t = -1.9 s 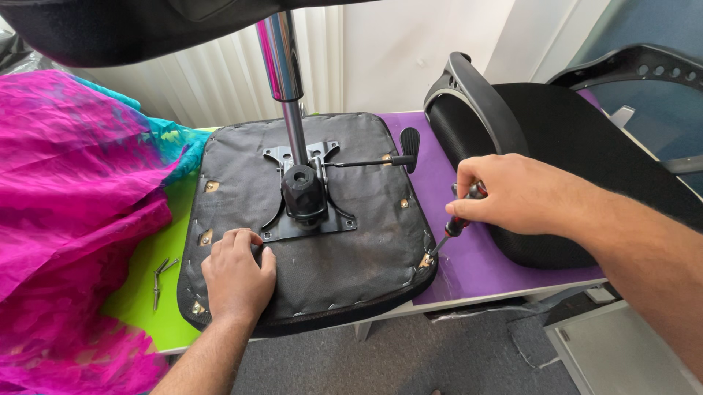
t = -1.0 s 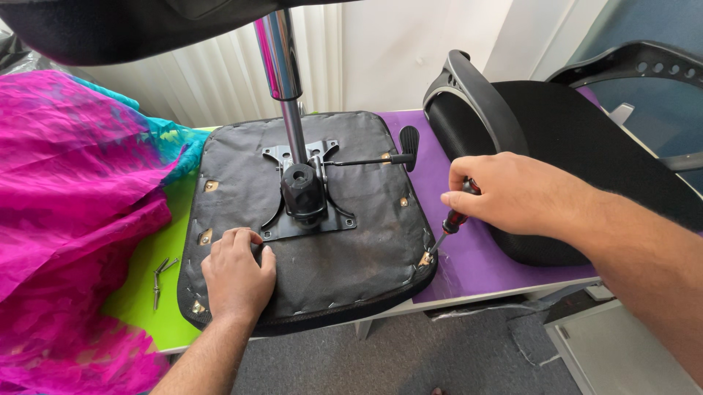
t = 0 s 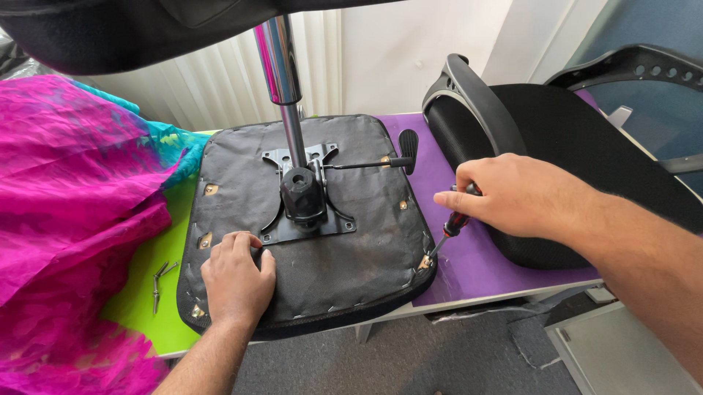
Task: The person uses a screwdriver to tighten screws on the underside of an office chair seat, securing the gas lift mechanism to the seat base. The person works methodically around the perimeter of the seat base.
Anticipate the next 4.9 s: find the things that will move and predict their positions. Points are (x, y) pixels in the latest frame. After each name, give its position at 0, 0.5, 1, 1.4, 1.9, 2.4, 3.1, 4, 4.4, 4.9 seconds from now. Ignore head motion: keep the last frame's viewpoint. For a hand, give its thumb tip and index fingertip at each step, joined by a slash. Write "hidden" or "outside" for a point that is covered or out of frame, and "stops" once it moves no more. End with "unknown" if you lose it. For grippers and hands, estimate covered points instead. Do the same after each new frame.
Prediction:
right hand: (447, 206)/(472, 204) (443, 198)/(465, 194) (447, 201)/(468, 200) (439, 218)/(452, 199) (449, 216)/(452, 200) (446, 214)/(450, 199) (448, 203)/(464, 202) (443, 222)/(462, 205) (456, 232)/(463, 212) (447, 226)/(451, 210)

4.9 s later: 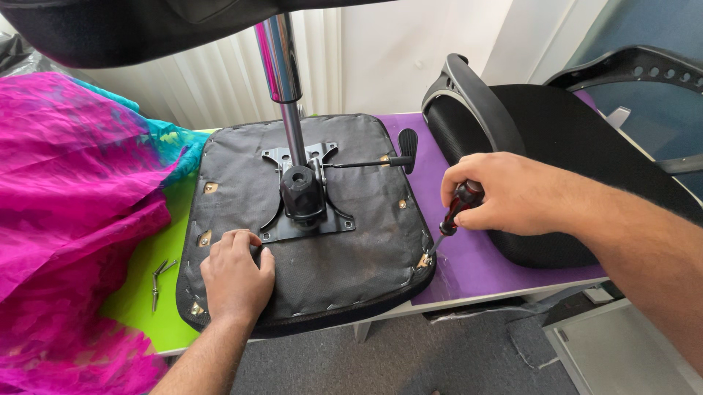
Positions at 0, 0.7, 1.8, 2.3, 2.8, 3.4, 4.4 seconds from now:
right hand: (446, 223)/(450, 208) (440, 217)/(469, 200) (445, 203)/(473, 202) (440, 204)/(467, 197) (445, 203)/(471, 203) (456, 195)/(472, 194) (449, 202)/(469, 200)

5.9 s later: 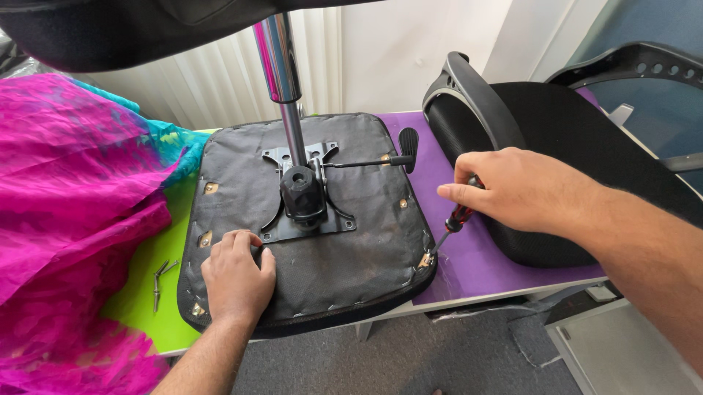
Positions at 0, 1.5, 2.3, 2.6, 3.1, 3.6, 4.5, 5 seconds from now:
red and black screwdriver: (457, 219) (455, 223) (459, 226) (459, 225) (454, 224) (457, 224) (507, 196) (506, 200)
metal screw: (428, 257) (427, 256) (430, 258) (430, 259) (428, 259) (428, 258) (431, 260) (413, 242)
left hand: (268, 252)/(256, 245) (268, 252)/(256, 244) (268, 252)/(256, 245) (268, 253)/(256, 245) (268, 254)/(256, 246) (267, 252)/(255, 245) (442, 265)/(438, 260) (424, 246)/(421, 241)
right hand: (450, 196)/(472, 196) (443, 201)/(475, 205) (447, 227)/(454, 207) (444, 206)/(473, 206) (445, 203)/(468, 205) (447, 211)/(459, 201) (525, 183)/(528, 184) (525, 186)/(528, 186)

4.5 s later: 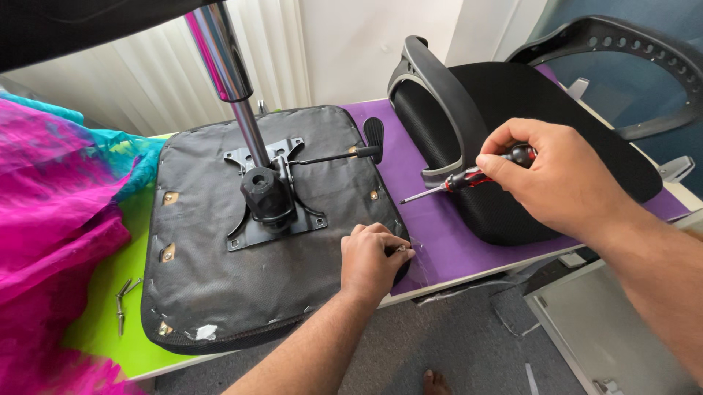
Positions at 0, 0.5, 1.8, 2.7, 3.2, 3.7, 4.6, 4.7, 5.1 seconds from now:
red and black screwdriver: (467, 179) (466, 183) (390, 243) (387, 240) (327, 250) (313, 259) (250, 254) (243, 257) (185, 285)
metal screw: (403, 249) (383, 233) (123, 311) (115, 315) stops
left hand: (414, 253)/(410, 248) (394, 235)/(392, 230) (130, 316)/(123, 311) (144, 339)/(131, 324) (170, 342)/(143, 307) (194, 339)/(168, 315) (217, 333)/(210, 313) (217, 334)/(209, 314) (216, 351)/(192, 309)
right hand: (483, 164)/(487, 164) (483, 167)/(486, 167) (412, 225)/(410, 229) (409, 219)/(406, 226) (333, 254)/(335, 240) (313, 256)/(322, 250) (248, 247)/(269, 224) (243, 244)/(260, 229) (193, 273)/(201, 262)

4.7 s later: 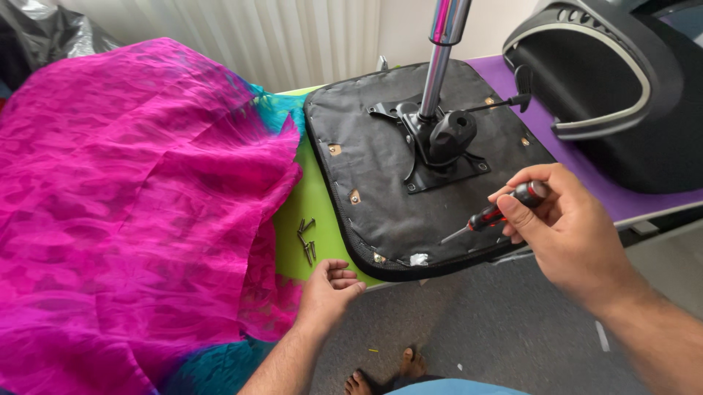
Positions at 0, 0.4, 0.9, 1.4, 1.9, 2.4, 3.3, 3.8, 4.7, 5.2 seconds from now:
red and black screwdriver: (490, 215) (431, 233) (418, 246) (414, 249) (415, 248) (416, 254) (394, 235) (378, 251) (403, 236) (401, 235)
left hand: (362, 286)/(346, 266) (369, 301)/(337, 258) (363, 300)/(318, 232) (365, 299)/(326, 227) (365, 298)/(329, 224) (365, 298)/(331, 222) (364, 299)/(330, 225) (362, 299)/(328, 225) (370, 287)/(330, 226) (369, 286)/(330, 228)
right hand: (503, 202)/(509, 191) (449, 223)/(444, 214) (434, 236)/(430, 227) (429, 246)/(427, 234) (428, 246)/(428, 234) (430, 253)/(429, 242) (398, 249)/(401, 211) (401, 258)/(377, 228) (432, 231)/(435, 212) (428, 229)/(427, 210)

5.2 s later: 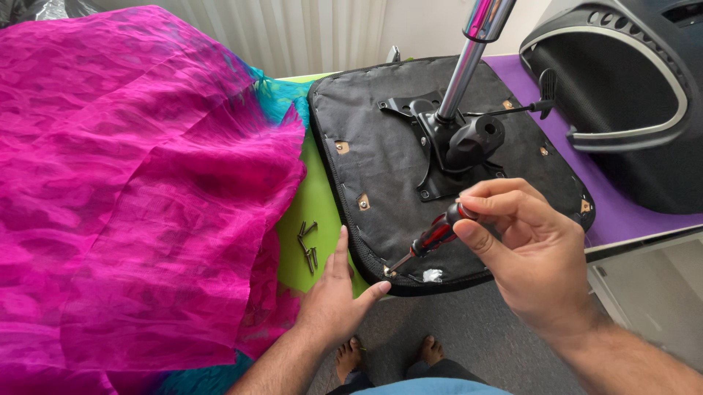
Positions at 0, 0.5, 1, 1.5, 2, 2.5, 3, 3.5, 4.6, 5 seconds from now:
right hand: (462, 229)/(458, 207) (461, 231)/(460, 205) (465, 223)/(464, 194) (461, 220)/(460, 199) (454, 232)/(454, 206) (453, 229)/(452, 213) (457, 230)/(458, 212) (458, 242)/(454, 221) (464, 232)/(454, 212) (462, 224)/(455, 199)

